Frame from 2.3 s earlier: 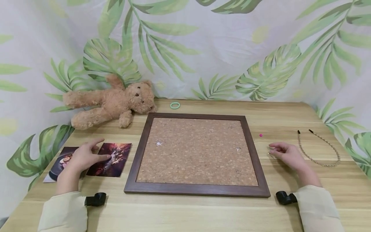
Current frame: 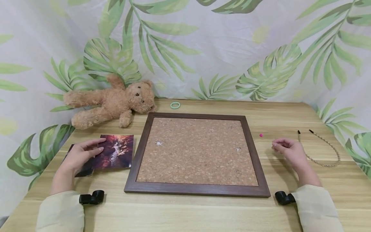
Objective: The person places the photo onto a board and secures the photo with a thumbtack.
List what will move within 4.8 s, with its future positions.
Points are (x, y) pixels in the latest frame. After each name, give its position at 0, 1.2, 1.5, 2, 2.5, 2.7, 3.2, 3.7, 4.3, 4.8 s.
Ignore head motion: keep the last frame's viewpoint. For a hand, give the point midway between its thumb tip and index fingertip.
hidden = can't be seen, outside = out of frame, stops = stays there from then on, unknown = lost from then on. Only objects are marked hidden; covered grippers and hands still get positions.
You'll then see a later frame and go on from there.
red forest waterfall photo: (114, 152) (176, 124) (197, 124) (219, 127) (227, 133) (227, 133) (228, 133) (227, 133) (226, 133) hidden
small metal thumbtack: (273, 144) (254, 116) (248, 114) (241, 114) (241, 119) (241, 119) (231, 118) (228, 120) (225, 121) (224, 121)
left hand: (100, 142) (159, 119) (180, 118) (202, 123) (210, 128) (211, 129) stops
right hand: (264, 143) (246, 116) (240, 114) (233, 113) (232, 118) (233, 118) (223, 118) (221, 120) (218, 120) (217, 121)

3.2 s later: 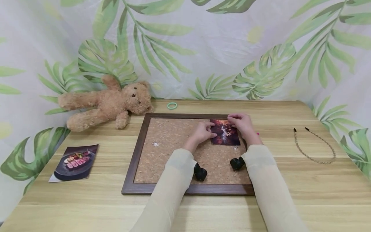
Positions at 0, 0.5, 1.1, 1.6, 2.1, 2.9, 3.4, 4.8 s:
small metal thumbtack: (228, 117) (224, 120) (222, 120) stops

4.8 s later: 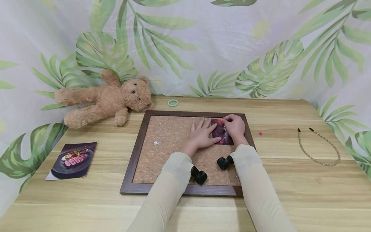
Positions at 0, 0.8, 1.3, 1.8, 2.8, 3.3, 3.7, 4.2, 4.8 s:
right hand: (216, 119) (218, 120) (217, 119) (216, 119) (218, 119) (217, 118) (230, 109) (249, 115) (252, 128)

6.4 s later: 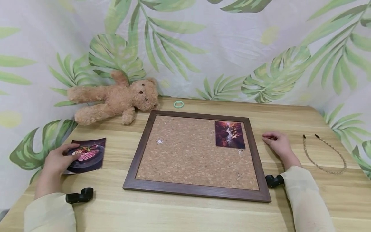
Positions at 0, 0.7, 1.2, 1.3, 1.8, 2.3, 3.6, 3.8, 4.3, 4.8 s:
photo of a plate of food: (86, 155) (92, 145) (129, 127) (138, 125) (164, 125) (167, 130) stops
pink thumbtack: (263, 137) (269, 135) (268, 123) (265, 120) (242, 116) (218, 116) (170, 118) stops
left hand: (74, 148) (79, 135) (116, 120) (124, 119) (151, 120) (156, 124) (156, 125) (155, 125) (160, 126) (160, 127)
right hand: (255, 136) (261, 135) (259, 124) (256, 120) (232, 116) (209, 117) (163, 118) stops

